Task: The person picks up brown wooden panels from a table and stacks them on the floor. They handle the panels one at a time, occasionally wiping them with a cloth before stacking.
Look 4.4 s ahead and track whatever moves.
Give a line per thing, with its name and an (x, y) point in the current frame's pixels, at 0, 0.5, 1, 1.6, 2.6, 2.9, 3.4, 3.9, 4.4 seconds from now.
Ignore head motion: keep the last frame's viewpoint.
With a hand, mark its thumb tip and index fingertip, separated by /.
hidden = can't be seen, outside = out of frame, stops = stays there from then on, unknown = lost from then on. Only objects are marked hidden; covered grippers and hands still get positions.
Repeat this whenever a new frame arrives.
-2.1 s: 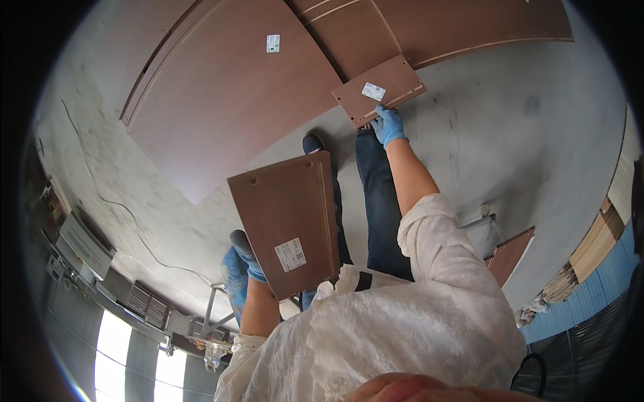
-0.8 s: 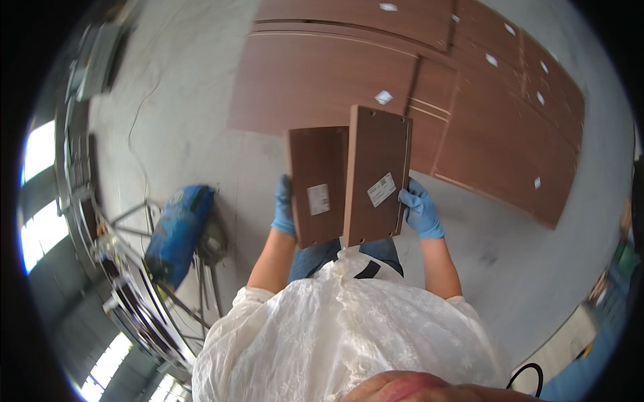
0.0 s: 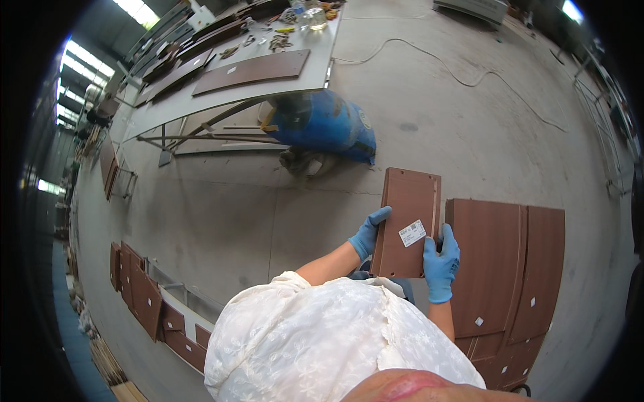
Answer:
small brown panel with label: (377, 240) (286, 152) (196, 162) hidden hidden hidden hidden hidden hidden
small brown drilled panels with diagonal label: (408, 223) (312, 139) (211, 152) (183, 129) (169, 85) (175, 80) (175, 77) stops
left hand: (387, 208)/(405, 211) (286, 151)/(307, 144) (204, 167)/(219, 160) (183, 136)/(189, 137) (166, 91)/(170, 90) (173, 80)/(177, 80) (173, 78)/(176, 85) (167, 84)/(173, 86) (165, 117)/(161, 116)
right hand: (429, 240)/(444, 227) (337, 140)/(347, 127) (226, 147)/(229, 138) (196, 122)/(197, 116) (207, 85)/(213, 76) (204, 85)/(210, 76) (204, 84)/(209, 76) (207, 84)/(211, 76) (213, 83)/(216, 74)

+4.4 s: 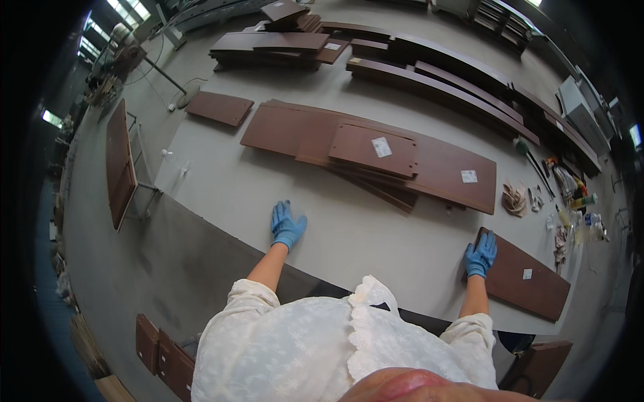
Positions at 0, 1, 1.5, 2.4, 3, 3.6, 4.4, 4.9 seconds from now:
left hand: (304, 217)/(286, 201) (214, 265)/(218, 262) (160, 236)/(164, 235) (130, 179)/(132, 181) (152, 149)/(150, 151) (211, 56)/(211, 60) (297, 2)/(307, 8) (302, 8)/(304, 12)
right hand: (473, 244)/(486, 232) (222, 237)/(216, 224) (167, 219)/(163, 212) (173, 179)/(179, 179) (182, 127)/(189, 130) (196, 63)/(201, 64) (229, 33)/(235, 33) (269, 21)/(271, 34)

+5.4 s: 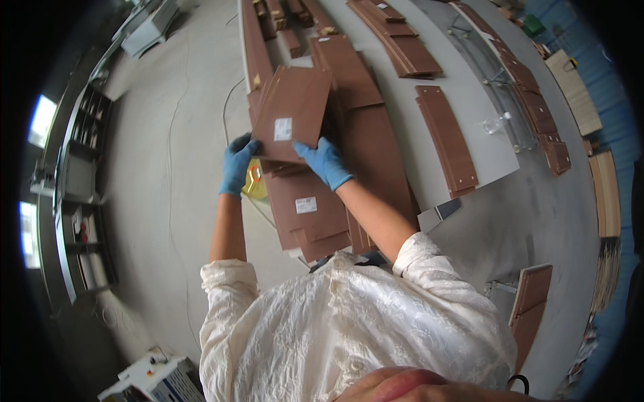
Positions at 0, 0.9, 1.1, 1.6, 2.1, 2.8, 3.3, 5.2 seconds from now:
grooved brown panels with white label: (293, 113) (388, 131) (381, 144) (392, 141) (429, 139) (397, 146) (384, 160) (378, 113)
plain rectangular brown panel: hidden (283, 119) (282, 119) (270, 124) (371, 156) (360, 171) stops
plain square brown panel: hidden (311, 106) (311, 106) (311, 106) (311, 106) (314, 108) (317, 94) (377, 149)
left hand: (252, 141)/(253, 135) (263, 140)/(262, 147) (258, 141)/(262, 141) (246, 162)/(251, 156) (350, 192)/(351, 192) (290, 134)/(268, 139) (294, 133)/(268, 130) (293, 136)/(260, 132)
right hand: (294, 144)/(307, 147) (417, 167)/(411, 160) (410, 176)/(406, 170) (420, 176)/(415, 169) (451, 181)/(448, 171) (427, 181)/(421, 174) (411, 191)/(408, 189) (406, 162)/(402, 162)

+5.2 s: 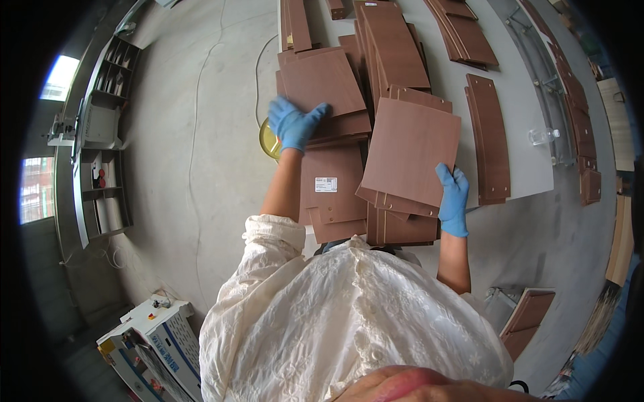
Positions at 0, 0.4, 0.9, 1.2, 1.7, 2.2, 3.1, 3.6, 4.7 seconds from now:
grooved brown panels with white label: (421, 102) (420, 100) (420, 99) (406, 201) (408, 204) (409, 147) (418, 156) (390, 144) (322, 110)
plain square brown panel: (411, 152) (413, 154) (412, 154) (421, 150) (430, 158) (445, 177) (488, 208) (487, 197) (477, 192)
plain square brown panel: (322, 83) (306, 93) (306, 100) (298, 100) (303, 99) (308, 110) hidden hidden hidden
left hand: (321, 108)/(285, 99) (277, 108)/(279, 109) (280, 116)/(286, 114) (272, 121)/(279, 118) (276, 116)/(279, 115) (269, 135)/(273, 130) (403, 165)/(381, 146) (356, 134)/(356, 133) (283, 127)/(287, 123)
right hand: (441, 164)/(437, 161) (441, 166)/(436, 165) (442, 166)/(438, 161) (453, 165)/(447, 163) (462, 171)/(456, 167) (469, 184)/(459, 178) (494, 230)/(489, 215) (490, 214)/(484, 203) (479, 208)/(473, 197)

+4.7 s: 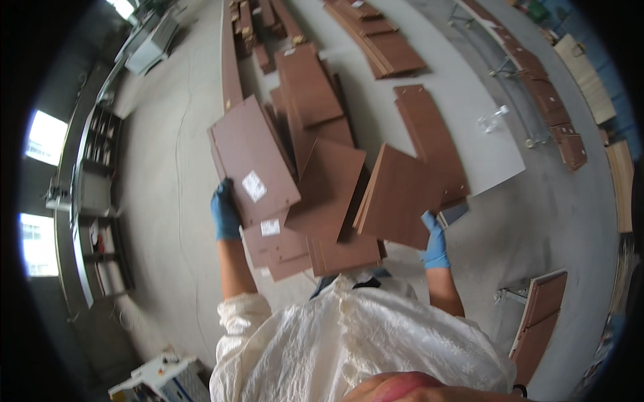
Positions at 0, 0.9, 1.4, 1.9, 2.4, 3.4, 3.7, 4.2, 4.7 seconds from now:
grooved brown panels with white label: (254, 161) (278, 190) (253, 171) (247, 160) stops
plain rectangular brown panel: (327, 189) (327, 189) (327, 189) (327, 189) (327, 189) (327, 189) (323, 191) (311, 188) (299, 191)
plain square brown panel: (401, 197) (385, 205) (406, 208) (394, 212) (343, 199) (358, 244) (379, 245) (398, 226) (383, 224)
left hand: (224, 182)/(229, 178) (245, 206)/(252, 201) (224, 180)/(231, 177) (223, 169)/(228, 170) (310, 233)/(301, 195) (289, 208)/(285, 200) (308, 201)/(308, 207) (300, 206)/(301, 209) (231, 177)/(231, 182)
right hand: (427, 213)/(422, 205) (413, 224)/(406, 212) (426, 229)/(422, 215) (416, 232)/(413, 219) (353, 228)/(354, 215) (382, 262)/(380, 250) (403, 262)/(402, 252) (423, 240)/(418, 235) (409, 234)/(405, 225)

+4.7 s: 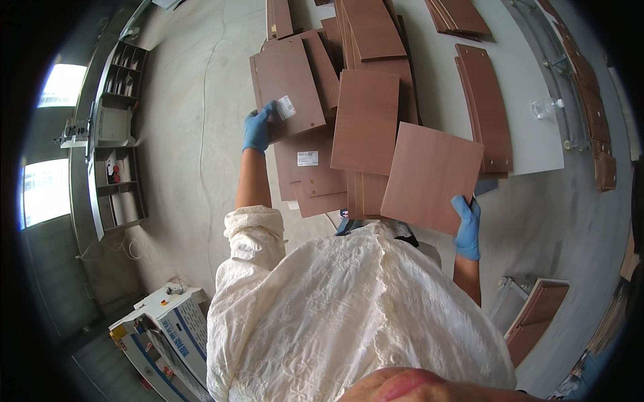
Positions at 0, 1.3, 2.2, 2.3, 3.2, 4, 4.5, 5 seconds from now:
grooved brown panels with white label: (288, 88) (278, 56) (299, 92) (321, 102) (354, 115) (379, 107) stops
plain square brown panel: (433, 179) (410, 172) (431, 170) (440, 168) (432, 172) (438, 171) (442, 181) (431, 177)
wide plain brown panel: (323, 70) hidden (343, 62) (370, 82) (398, 98) (393, 93) stops
plain square brown panel: hidden hidden hidden hidden (287, 74) (296, 78) (234, 78) (181, 129)
left hand: (271, 102)/(269, 108) (248, 74)/(258, 69) (276, 118)/(283, 109) (295, 128)/(301, 120) (328, 131)/(325, 125) (279, 102)/(281, 106) (216, 117)/(219, 115) (189, 182)/(192, 172)
right hand: (458, 196)/(453, 186) (435, 191)/(436, 178) (457, 194)/(454, 181) (464, 194)/(461, 180) (454, 197)/(448, 188) (460, 198)/(456, 186) (462, 211)/(460, 195) (454, 207)/(453, 190)

